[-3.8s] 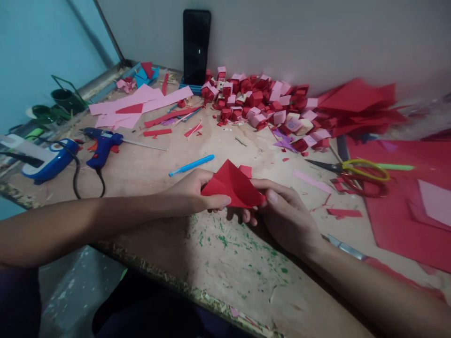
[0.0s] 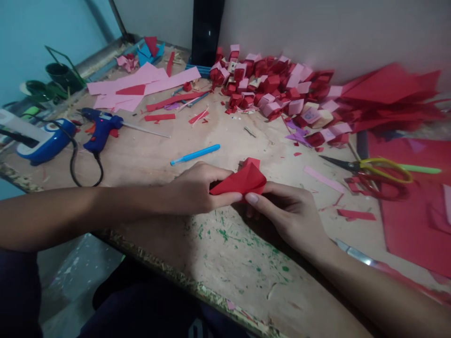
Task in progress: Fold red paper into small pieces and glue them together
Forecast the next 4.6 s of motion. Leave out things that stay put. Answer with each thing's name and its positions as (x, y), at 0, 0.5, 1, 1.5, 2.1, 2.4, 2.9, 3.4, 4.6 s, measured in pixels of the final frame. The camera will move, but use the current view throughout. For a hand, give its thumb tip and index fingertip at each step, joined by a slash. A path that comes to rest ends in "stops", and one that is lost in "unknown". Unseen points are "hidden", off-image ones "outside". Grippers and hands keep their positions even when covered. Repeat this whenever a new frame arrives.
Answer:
folded red paper: (242, 181) (242, 182) (241, 185) (236, 178) stops
left hand: (239, 197)/(227, 200) (238, 200)/(230, 202) (239, 195)/(230, 200) (236, 188)/(232, 192) (237, 187)/(239, 191) (238, 185)/(235, 189) (237, 184)/(231, 189) (239, 191)/(230, 194) (240, 194)/(230, 195)

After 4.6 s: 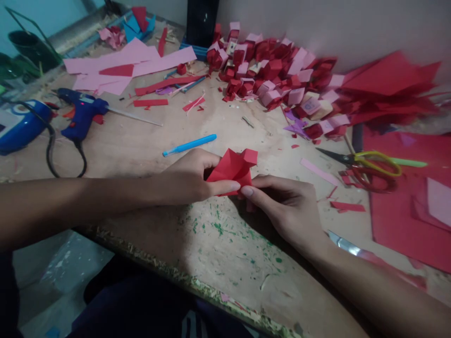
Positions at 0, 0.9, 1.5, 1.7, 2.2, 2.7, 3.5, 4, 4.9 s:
folded red paper: (230, 171) (231, 181) (233, 184) (232, 186) (237, 178) (246, 166) (251, 162) stops
left hand: (237, 187)/(226, 188) (235, 193)/(216, 194) (234, 196)/(213, 196) (232, 197)/(212, 197) (233, 187)/(225, 191) (240, 185)/(233, 182) (238, 174)/(228, 183) (242, 178)/(231, 183) (228, 273)/(199, 260)
right hand: (240, 185)/(241, 195) (241, 187)/(239, 193) (246, 187)/(246, 197) (245, 187)/(245, 197) (254, 181)/(254, 189) (260, 173)/(259, 180) (257, 176)/(258, 189) (253, 180)/(254, 196) (253, 178)/(254, 193)

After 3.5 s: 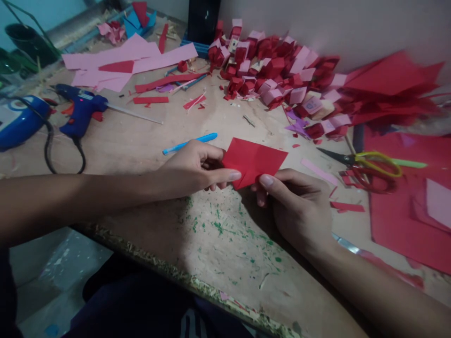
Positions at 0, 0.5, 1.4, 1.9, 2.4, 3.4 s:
folded red paper: (252, 161) (253, 161) (252, 159) (251, 159) (253, 157) (241, 167)
left hand: (239, 173)/(229, 182) (243, 177)/(231, 182) (228, 272)/(199, 259) unknown
right hand: (258, 176)/(259, 189) (254, 179)/(255, 196) (254, 177)/(254, 192) (254, 178)/(254, 191) (254, 178)/(251, 192) (272, 176)/(265, 176)

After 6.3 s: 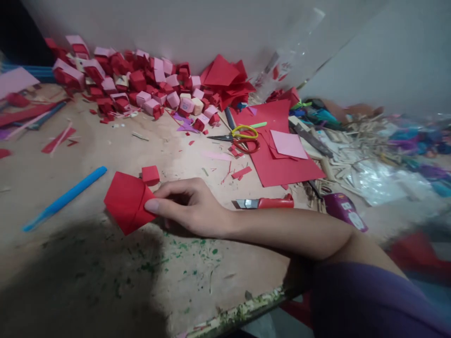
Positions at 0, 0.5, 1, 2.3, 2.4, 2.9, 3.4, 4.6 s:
folded red paper: (130, 202) (126, 202) (133, 191) (135, 183) (134, 183) (135, 183) (135, 189) (119, 186)
right hand: (137, 212)/(149, 212) (136, 213)/(150, 213) (142, 194)/(154, 210) (139, 190)/(153, 213) (140, 191)/(150, 212) (141, 188)/(153, 212) (138, 191)/(151, 212) (137, 191)/(148, 207)

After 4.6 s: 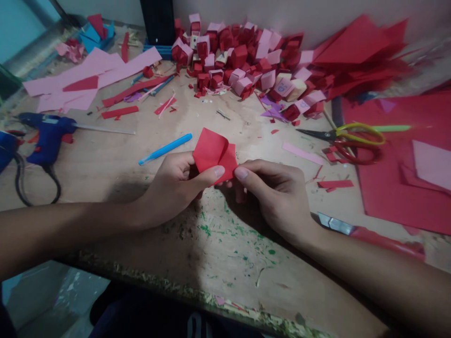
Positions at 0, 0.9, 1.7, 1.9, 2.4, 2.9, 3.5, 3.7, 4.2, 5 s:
folded red paper: (214, 156) (211, 157) (219, 157) (221, 157) (224, 159) (221, 161) (223, 169) (223, 170) (224, 175) (225, 175)
left hand: (225, 168)/(221, 181) (222, 163)/(212, 184) (227, 179)/(223, 184) (227, 178)/(219, 188) (231, 178)/(222, 188) (227, 170)/(224, 178) (225, 179)/(217, 190) (225, 179)/(209, 191) (226, 182)/(203, 192) (219, 164)/(223, 162)
right hand: (233, 165)/(230, 184) (228, 168)/(227, 185) (232, 167)/(231, 184) (232, 167)/(231, 187) (232, 167)/(233, 185) (228, 173)/(230, 187) (230, 171)/(231, 183) (230, 170)/(231, 185) (244, 160)/(240, 174) (234, 168)/(233, 162)

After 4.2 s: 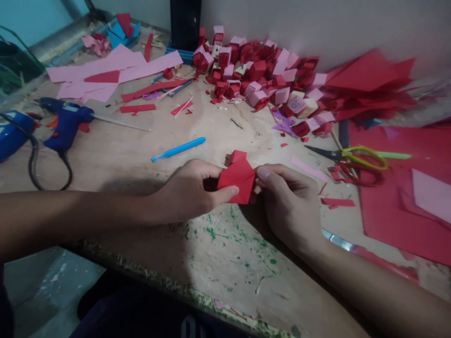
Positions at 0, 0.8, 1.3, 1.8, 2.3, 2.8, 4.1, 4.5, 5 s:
folded red paper: (236, 181) (237, 182) (234, 187) (231, 189) (231, 189) (230, 192) (236, 179) stops
left hand: (237, 188)/(214, 196) (233, 171)/(235, 169) (232, 168)/(240, 172) (235, 178)/(240, 168) (239, 173)/(235, 178) (238, 176)/(239, 183) stops
right hand: (257, 169)/(251, 183) (247, 176)/(246, 170) (250, 177)/(246, 170) (237, 180)/(236, 176) (241, 177)/(237, 185) (237, 180)/(236, 189) (251, 176)/(244, 194) (239, 182)/(242, 199) (239, 181)/(241, 194)

